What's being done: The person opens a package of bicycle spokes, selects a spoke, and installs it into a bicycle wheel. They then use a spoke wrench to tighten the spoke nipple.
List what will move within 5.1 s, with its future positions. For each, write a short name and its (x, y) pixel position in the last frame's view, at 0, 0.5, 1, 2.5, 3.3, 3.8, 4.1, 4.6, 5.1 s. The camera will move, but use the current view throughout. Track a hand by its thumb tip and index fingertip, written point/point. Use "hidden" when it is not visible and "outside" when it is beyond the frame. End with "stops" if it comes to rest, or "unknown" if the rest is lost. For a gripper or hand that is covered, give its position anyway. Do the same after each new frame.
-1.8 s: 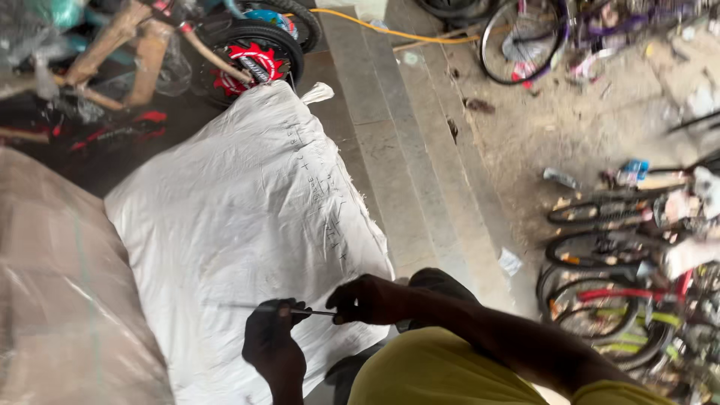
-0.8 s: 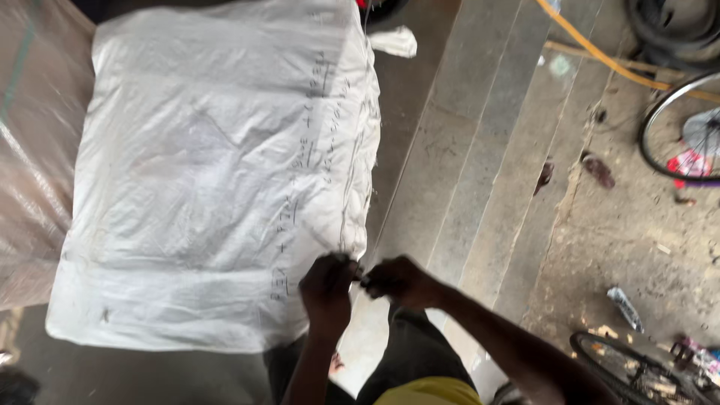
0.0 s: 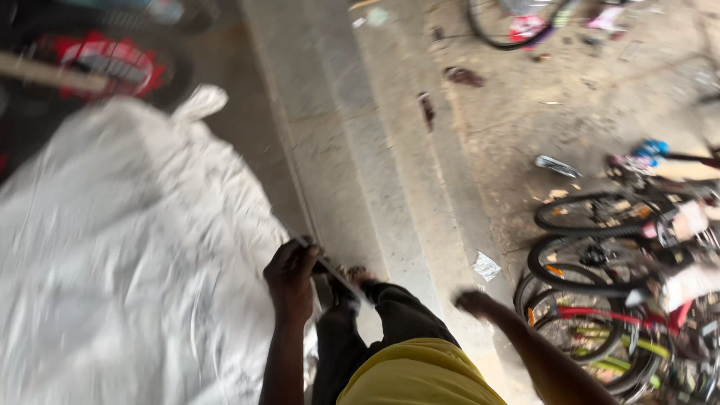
silver bicycle spoke: (321, 262) (391, 203) (484, 106) (609, 62) (700, 38) outside outside outside outside
left hand: (314, 250)/(311, 242) (387, 191)/(387, 183) (486, 106)/(486, 100) (628, 47)/(632, 43) outside outside outside outside outside
right hand: (435, 289)/(435, 292) (460, 342)/(452, 325) (513, 172)/(506, 167) (581, 87)/(570, 90) (686, 60)/(680, 61) outside outside outside outside

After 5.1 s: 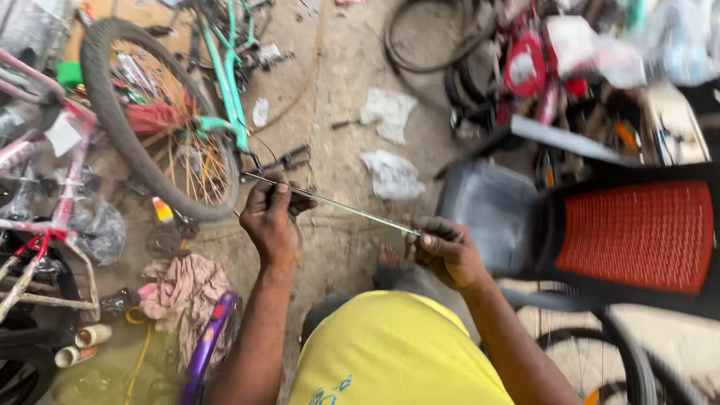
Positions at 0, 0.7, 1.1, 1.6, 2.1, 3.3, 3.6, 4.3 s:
silver bicycle spoke: (332, 204) outside outside outside outside hidden hidden hidden
left hand: (284, 182)/(283, 175) outside outside outside outside outside outside outside
right hand: (426, 237)/(415, 224) outside outside outside outside outside unknown

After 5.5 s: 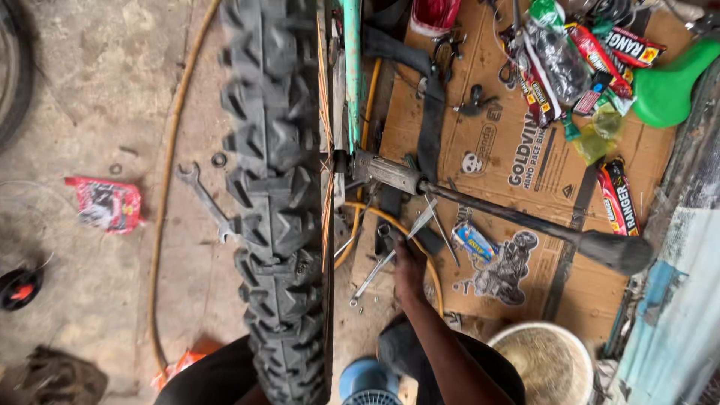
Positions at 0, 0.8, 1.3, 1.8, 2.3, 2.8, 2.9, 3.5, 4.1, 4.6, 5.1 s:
silver bicycle spoke: (394, 250) (434, 264) (433, 302) (422, 262) (398, 236) (434, 252) (435, 250) (412, 231) (466, 201) (395, 324) outside
left hand: (335, 356)/(331, 346) (388, 355)/(389, 348) (377, 346)/(366, 336) (350, 306)/(351, 296) (390, 351)/(388, 334) (375, 372)/(362, 363) (355, 370)/(338, 366) (296, 250)/(304, 238) (305, 244)/(312, 242) (242, 331)/(226, 318) outside
right hand: (402, 239)/(396, 241) (447, 256)/(435, 242) (432, 295)/(428, 283) (421, 262)/(422, 249) (413, 216)/(408, 210) (433, 241)/(434, 243) (432, 246)/(434, 247) (419, 220)/(425, 215) (473, 202)/(483, 198) (377, 340)/(361, 332) outside

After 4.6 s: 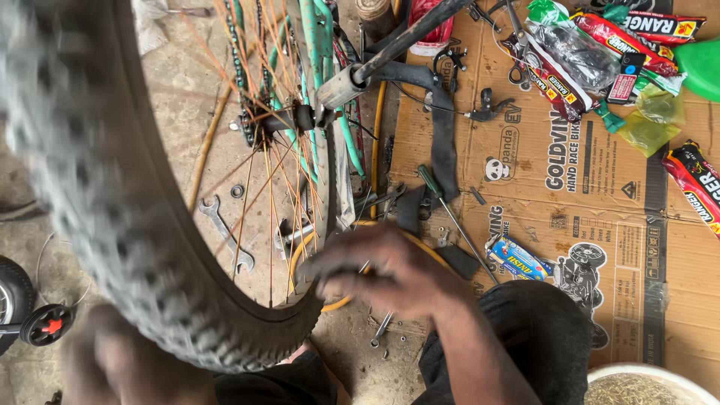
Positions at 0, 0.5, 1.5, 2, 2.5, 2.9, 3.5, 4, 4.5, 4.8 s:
silver bicycle spoke: (354, 273) outside (147, 123) (150, 121) (183, 124) (164, 125) (152, 124) (145, 131) (167, 120) (180, 119)
rear bicycle wheel with knobby tire and orange spokes: (191, 152) (191, 152) (224, 147) (216, 153) (212, 143) (203, 145) stops
left hand: (186, 304)/(175, 294) outside/(219, 404) (89, 127)/(95, 123) (91, 129)/(94, 123) (173, 162)/(168, 143) (170, 139)/(159, 116) (125, 119)/(124, 102) (136, 123)/(135, 109) (157, 122)/(156, 108) (166, 121)/(164, 107)
right hand: (328, 291)/(308, 282) outside (295, 290)/(318, 291) (308, 256)/(311, 256) (304, 253)/(308, 253) (289, 269)/(295, 276) (286, 266)/(289, 269) (285, 266)/(291, 287) (285, 265)/(294, 288) (284, 265)/(299, 288)

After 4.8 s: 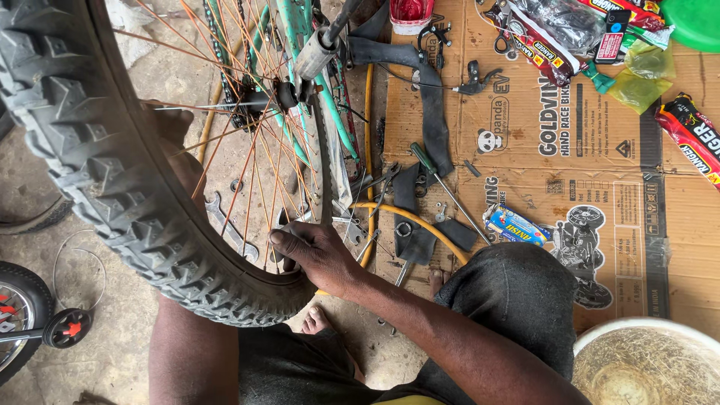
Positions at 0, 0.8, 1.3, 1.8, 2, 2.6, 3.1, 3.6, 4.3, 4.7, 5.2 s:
silver bicycle spoke: (167, 108) (180, 100) (216, 100) (211, 91) (207, 103) (220, 116) (222, 118) (212, 132) (218, 134) (212, 119) (234, 127)
rear bicycle wheel with knobby tire and orange spokes: (189, 128) (180, 128) (158, 148) (158, 148) (170, 147) (198, 136) (187, 130) stops
left hand: (153, 109)/(150, 97) (163, 105)/(162, 94) (209, 139)/(209, 131) (192, 90)/(185, 78) (197, 99)/(192, 88) (204, 120)/(196, 111) (208, 121)/(210, 123) (202, 124)/(208, 128) (212, 138)/(202, 134) (165, 132)/(186, 112) (188, 147)/(212, 129)
right hand: (276, 237)/(295, 261) (275, 237)/(282, 257) (272, 236)/(279, 253) (286, 221)/(296, 227) (294, 229)/(297, 230) (299, 207)/(310, 207) (289, 153)/(294, 141) (296, 137)/(295, 138) (283, 145)/(289, 122) (278, 143)/(288, 123) (276, 143)/(288, 121)

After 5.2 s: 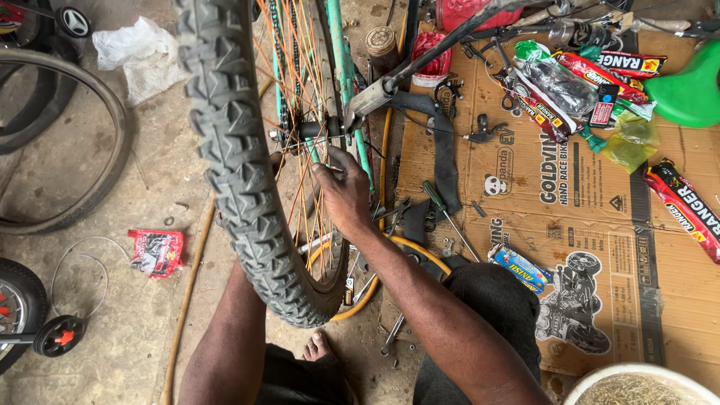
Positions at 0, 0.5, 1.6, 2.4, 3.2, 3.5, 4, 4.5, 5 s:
silver bicycle spoke: (281, 150) (277, 175) (259, 143) (257, 144) (293, 136) (292, 128) (270, 143) (278, 143) (272, 137)
green-handled screwdriver: (450, 219) (450, 219) (450, 219) (450, 219) (450, 219) (450, 219) (450, 219) (450, 219) (432, 217)
left hand: (240, 163)/(261, 150) (265, 197)/(281, 187) (202, 147)/(217, 131) (224, 155)/(234, 142) (274, 164)/(279, 155) (286, 184)/(286, 177) (285, 148)/(276, 147) (277, 133)/(268, 139) (276, 132)/(268, 136)
right hand: (317, 167)/(328, 150) (318, 166)/(329, 148) (330, 160)/(331, 147) (329, 178)/(347, 123) (347, 186)/(351, 180) (434, 189)/(433, 193) (431, 204)/(423, 218) (439, 230)/(446, 226) (419, 218)/(435, 209)

